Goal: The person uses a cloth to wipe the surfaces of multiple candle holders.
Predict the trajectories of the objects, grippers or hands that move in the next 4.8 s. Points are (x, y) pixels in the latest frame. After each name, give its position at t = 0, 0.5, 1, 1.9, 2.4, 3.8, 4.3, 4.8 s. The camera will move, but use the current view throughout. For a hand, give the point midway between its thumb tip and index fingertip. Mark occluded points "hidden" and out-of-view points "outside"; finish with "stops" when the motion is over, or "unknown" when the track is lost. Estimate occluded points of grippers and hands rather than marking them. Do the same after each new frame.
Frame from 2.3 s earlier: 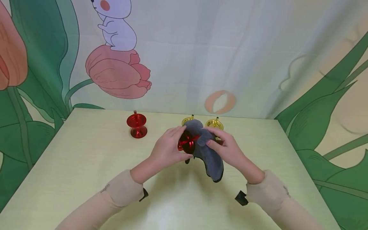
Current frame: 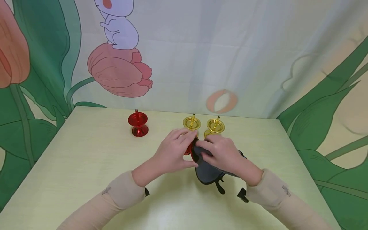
red candle holder: (189, 148) (189, 148) (188, 150) (186, 151) (188, 149) (185, 150) (185, 147) (182, 143)
gray cloth: (209, 164) (207, 164) (206, 165) (203, 166) (203, 164) (202, 164) (205, 159) (207, 157)
left hand: (197, 146) (197, 147) (196, 147) (193, 148) (194, 147) (193, 148) (189, 144) (187, 140)
right hand: (198, 146) (197, 146) (197, 148) (194, 149) (195, 144) (194, 147) (198, 139) (204, 133)

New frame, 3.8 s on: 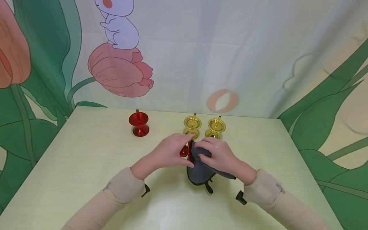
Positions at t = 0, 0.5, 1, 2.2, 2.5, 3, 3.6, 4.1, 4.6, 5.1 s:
red candle holder: (186, 150) (185, 147) (183, 143) (189, 153) (188, 152) (188, 154) (190, 147) stops
gray cloth: (203, 164) (206, 159) (208, 157) (207, 167) stops
left hand: (194, 148) (190, 144) (188, 140) (196, 148) (194, 144) (195, 146) (192, 141) (194, 144) (192, 142) (194, 145)
right hand: (195, 147) (199, 139) (205, 133) (197, 142) (198, 141) (198, 142) (202, 137) (200, 138) stops

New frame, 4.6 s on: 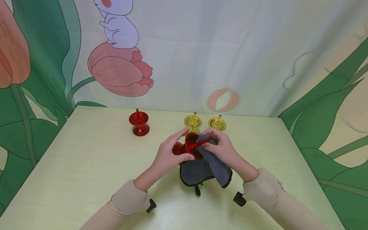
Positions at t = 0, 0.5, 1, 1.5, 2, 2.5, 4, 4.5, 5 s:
red candle holder: (188, 148) (189, 147) (188, 157) (189, 148) (189, 148) (188, 158) (179, 141) (181, 143) (185, 148)
gray cloth: (208, 164) (206, 166) (208, 170) (208, 165) (207, 166) (210, 162) (196, 161) (198, 161) (202, 163)
left hand: (192, 141) (194, 144) (194, 149) (192, 143) (194, 145) (195, 152) (178, 132) (182, 134) (185, 135)
right hand: (201, 138) (200, 139) (198, 144) (202, 138) (200, 139) (197, 144) (197, 143) (194, 142) (195, 138)

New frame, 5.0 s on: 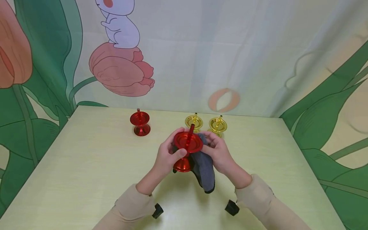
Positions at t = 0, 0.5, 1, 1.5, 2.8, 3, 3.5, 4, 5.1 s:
right hand: (196, 138) (197, 138) (200, 138) (201, 138) (202, 139) stops

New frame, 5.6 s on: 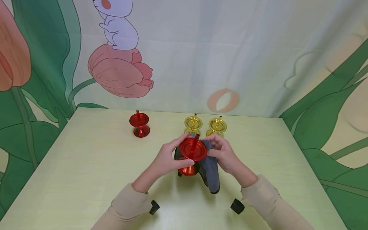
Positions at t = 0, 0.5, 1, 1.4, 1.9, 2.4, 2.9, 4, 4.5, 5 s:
red candle holder: (191, 155) (190, 154) (180, 133) (177, 125) (172, 123) (170, 124) stops
gray cloth: (207, 167) (208, 167) (206, 162) (206, 164) (208, 165) (208, 165) (208, 165) (210, 166) (214, 166) (215, 166)
left hand: (191, 144) (191, 142) (180, 124) (176, 118) (173, 117) (171, 118) (170, 119) (193, 117) (194, 121) (194, 122)
right hand: (203, 144) (203, 144) (209, 144) (209, 146) (210, 147) (211, 147) (211, 147) (213, 147) (217, 148) (218, 149)

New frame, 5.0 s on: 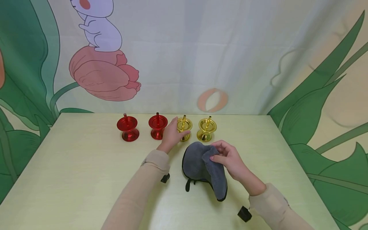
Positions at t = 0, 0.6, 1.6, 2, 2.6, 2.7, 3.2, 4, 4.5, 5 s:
gold candle holder: (184, 128) (183, 133) (182, 146) (185, 149) (186, 149) (186, 150) (181, 151) (181, 152) stops
gray cloth: (205, 167) (206, 167) (211, 153) (208, 153) (205, 162) (204, 162) (201, 162) (200, 151) (199, 145) (199, 156)
left hand: (184, 123) (184, 128) (185, 141) (188, 144) stops
right hand: (208, 149) (209, 149) (212, 134) (204, 133) (199, 139) (200, 139) (201, 140) (196, 139) (190, 147) (188, 149)

